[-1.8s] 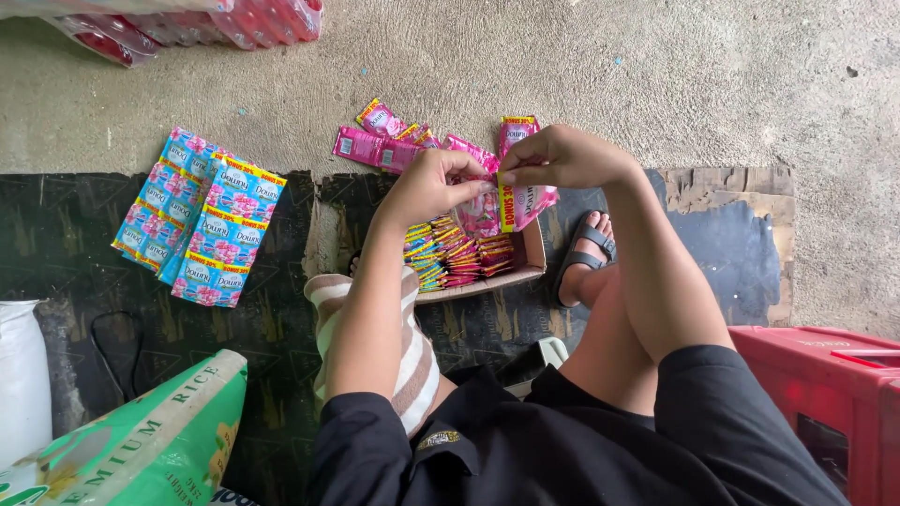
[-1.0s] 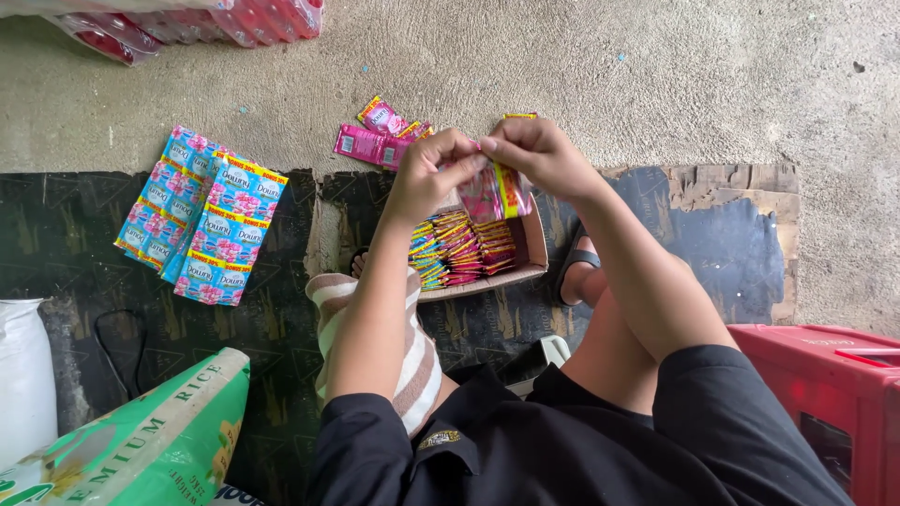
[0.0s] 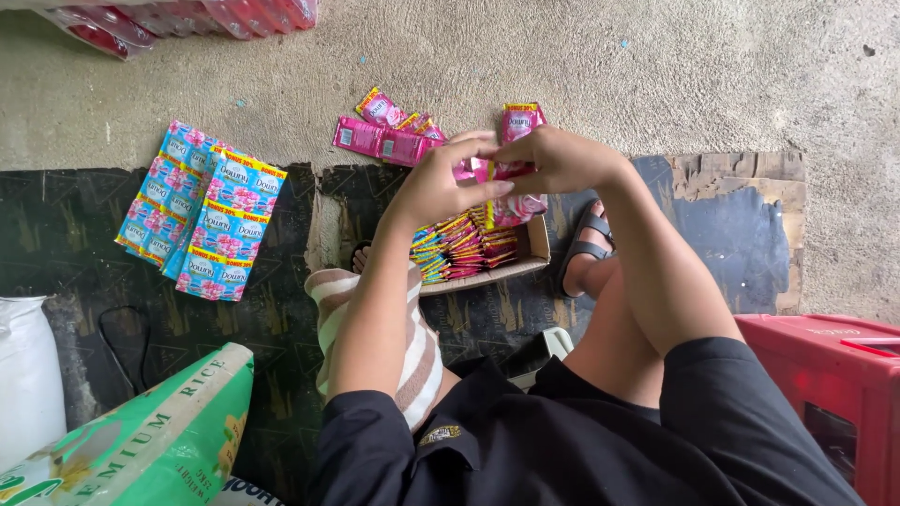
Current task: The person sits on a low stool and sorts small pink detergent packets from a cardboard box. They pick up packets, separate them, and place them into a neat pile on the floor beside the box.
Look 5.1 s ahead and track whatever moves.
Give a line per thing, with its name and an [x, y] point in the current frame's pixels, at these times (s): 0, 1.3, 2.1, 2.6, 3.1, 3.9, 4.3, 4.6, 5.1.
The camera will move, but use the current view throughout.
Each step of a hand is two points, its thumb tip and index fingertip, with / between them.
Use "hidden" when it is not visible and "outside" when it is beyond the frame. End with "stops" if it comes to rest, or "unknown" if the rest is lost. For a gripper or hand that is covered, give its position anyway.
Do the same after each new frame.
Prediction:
long strip of pink detergent packets: [499, 190] [498, 188] [512, 179] [499, 189] [498, 191] [486, 173] [495, 139] [512, 193] [516, 196]
left hand: [510, 186]/[503, 158] [485, 167]/[483, 184] [493, 153]/[496, 164] [480, 185]/[493, 184] [481, 177]/[495, 183] [469, 138]/[478, 138] [482, 140]/[476, 156] [498, 177]/[498, 135] [504, 200]/[503, 191]
right hand: [503, 189]/[502, 178] [498, 164]/[493, 180] [509, 147]/[505, 169] [505, 173]/[506, 180] [506, 174]/[501, 179] [517, 118]/[513, 125] [500, 128]/[499, 105] [512, 191]/[501, 181] [522, 198]/[512, 191]

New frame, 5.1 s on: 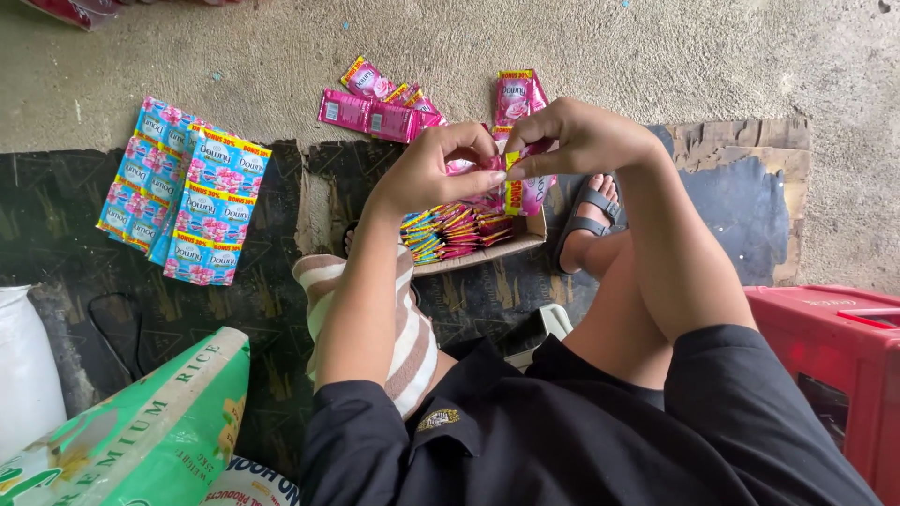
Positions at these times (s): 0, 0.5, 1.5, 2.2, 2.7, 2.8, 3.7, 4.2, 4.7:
long strip of pink detergent packets: [512, 176] [513, 176] [514, 204] [517, 202] [361, 143] [382, 161] [433, 125] [425, 120] [416, 121]
left hand: [499, 180]/[497, 170] [495, 181]/[493, 178] [534, 211]/[537, 202] [445, 145]/[440, 146] [294, 117]/[300, 130] [330, 149]/[322, 157] [493, 161]/[499, 157] [487, 162]/[495, 160] [485, 147]/[485, 155]
right hand: [518, 177]/[507, 170] [518, 180]/[514, 175] [542, 209]/[544, 222] [671, 159]/[662, 175] [574, 92]/[569, 98] [568, 106]/[560, 113] [524, 152]/[512, 152] [517, 158]/[505, 154] [507, 141]/[500, 150]

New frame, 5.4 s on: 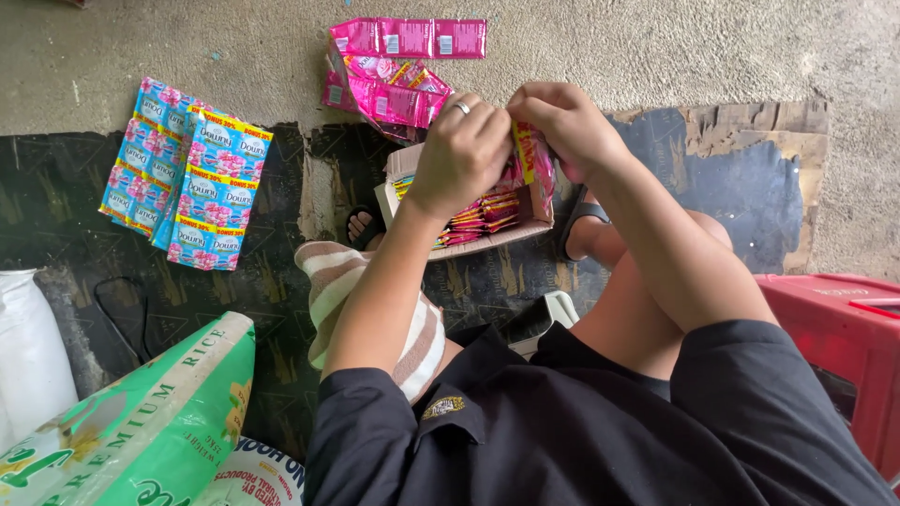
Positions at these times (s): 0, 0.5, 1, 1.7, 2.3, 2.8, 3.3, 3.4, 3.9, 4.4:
long strip of pink detergent packets: [418, 107] [430, 108] [429, 105] [420, 110] [421, 116] [416, 116] [401, 103] [403, 93] [440, 102] [447, 100]
left hand: [508, 122]/[507, 125] [500, 137]/[511, 136] [496, 142]/[504, 139] [486, 144]/[499, 149] [485, 143]/[494, 144] [507, 125]/[512, 109] [465, 94]/[475, 100] [452, 84]/[462, 86] [515, 163]/[508, 90] [495, 167]/[496, 154]
right hand: [519, 110]/[510, 123] [526, 130]/[519, 135] [526, 139]/[513, 129] [522, 145]/[517, 149] [516, 137]/[519, 143] [521, 117]/[509, 130] [548, 71]/[542, 86] [536, 92]/[525, 96] [507, 149]/[502, 131] [524, 155]/[510, 144]

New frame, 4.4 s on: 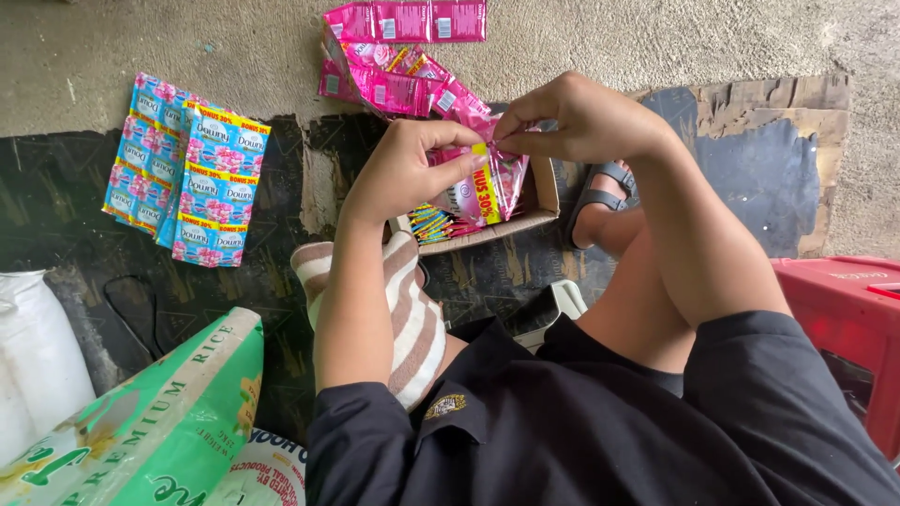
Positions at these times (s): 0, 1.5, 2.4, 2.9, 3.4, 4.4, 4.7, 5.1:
long strip of pink detergent packets: [425, 96] [398, 109] [408, 105] [413, 100] [407, 97] [389, 107] [418, 115] [415, 110]
left hand: [481, 166]/[481, 151] [473, 126]/[487, 126] [491, 131]/[495, 137] [481, 150]/[488, 141] [474, 143]/[480, 147] [485, 132]/[493, 129] [494, 206]/[495, 190] [497, 181]/[503, 185]
right hand: [511, 151]/[496, 139] [507, 126]/[498, 122] [521, 132]/[508, 133] [510, 147]/[501, 136] [505, 148]/[505, 145] [514, 139]/[505, 142] [519, 201]/[503, 172] [514, 181]/[509, 183]

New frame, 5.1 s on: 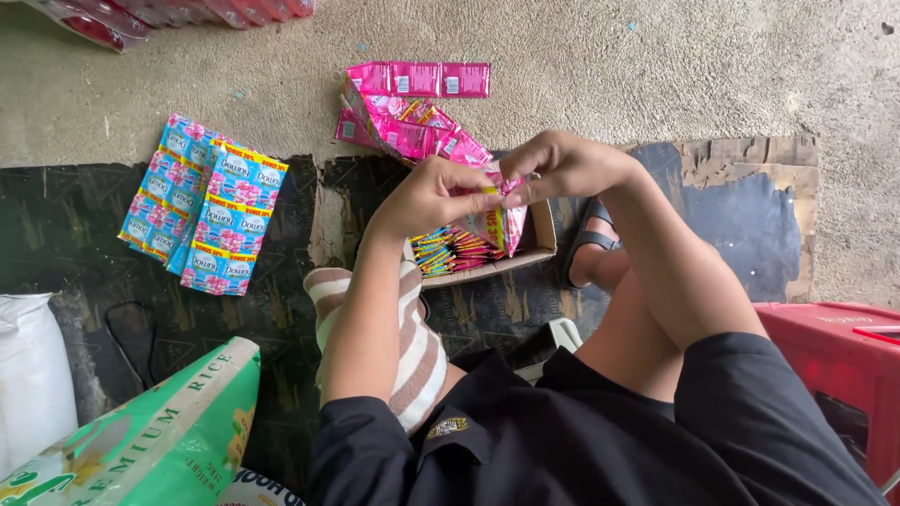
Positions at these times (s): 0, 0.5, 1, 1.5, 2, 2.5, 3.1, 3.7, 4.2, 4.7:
left hand: [497, 202]/[502, 206] [501, 244]/[479, 235] [515, 218]/[499, 233] [497, 261]/[485, 252] [494, 249]/[482, 248] [491, 240]/[485, 241] [489, 221]/[476, 226] [497, 217]/[487, 221] [493, 213]/[490, 214] [494, 227]/[488, 219]
right hand: [512, 203]/[507, 205] [519, 241]/[510, 229] [516, 225]/[518, 226] [518, 249]/[508, 240] [512, 246]/[494, 225] [511, 240]/[519, 234] [511, 212]/[509, 210] [517, 209]/[518, 207] [512, 214]/[512, 209] [519, 223]/[507, 205]

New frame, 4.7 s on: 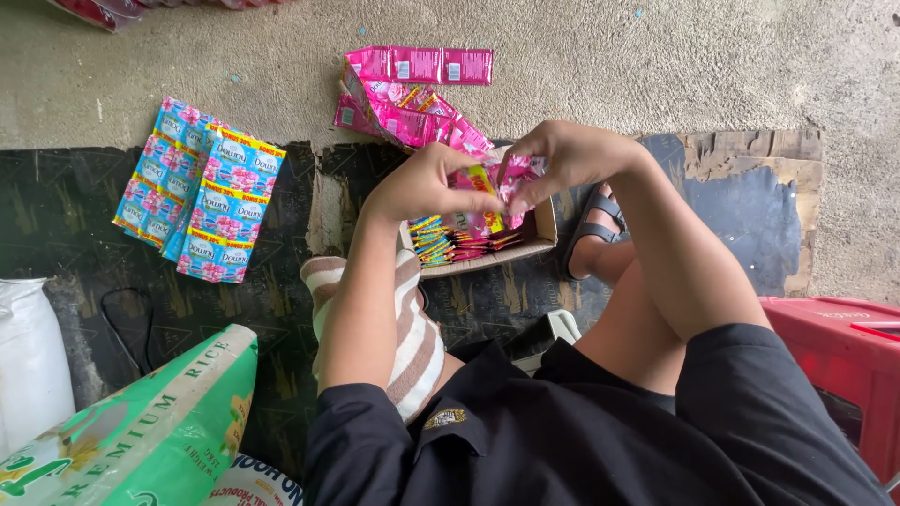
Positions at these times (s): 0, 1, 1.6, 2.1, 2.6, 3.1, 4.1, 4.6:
long strip of pink detergent packets: [427, 129] [435, 131] [441, 133] [470, 123] [496, 109] [529, 90] [556, 37] [545, 33]
single pink detergent packet: [477, 201] [475, 204] [445, 191] [515, 189] [512, 235] hidden hidden hidden
left hand: [495, 215]/[489, 206] [496, 234]/[495, 209] [471, 191]/[464, 185] [516, 178]/[518, 179] [507, 241]/[513, 233] [496, 243]/[496, 243] [529, 220]/[529, 217] [525, 225]/[524, 227]
right hand: [521, 211]/[509, 191] [529, 218]/[518, 199] [537, 190]/[529, 174] [549, 88]/[551, 87] unknown

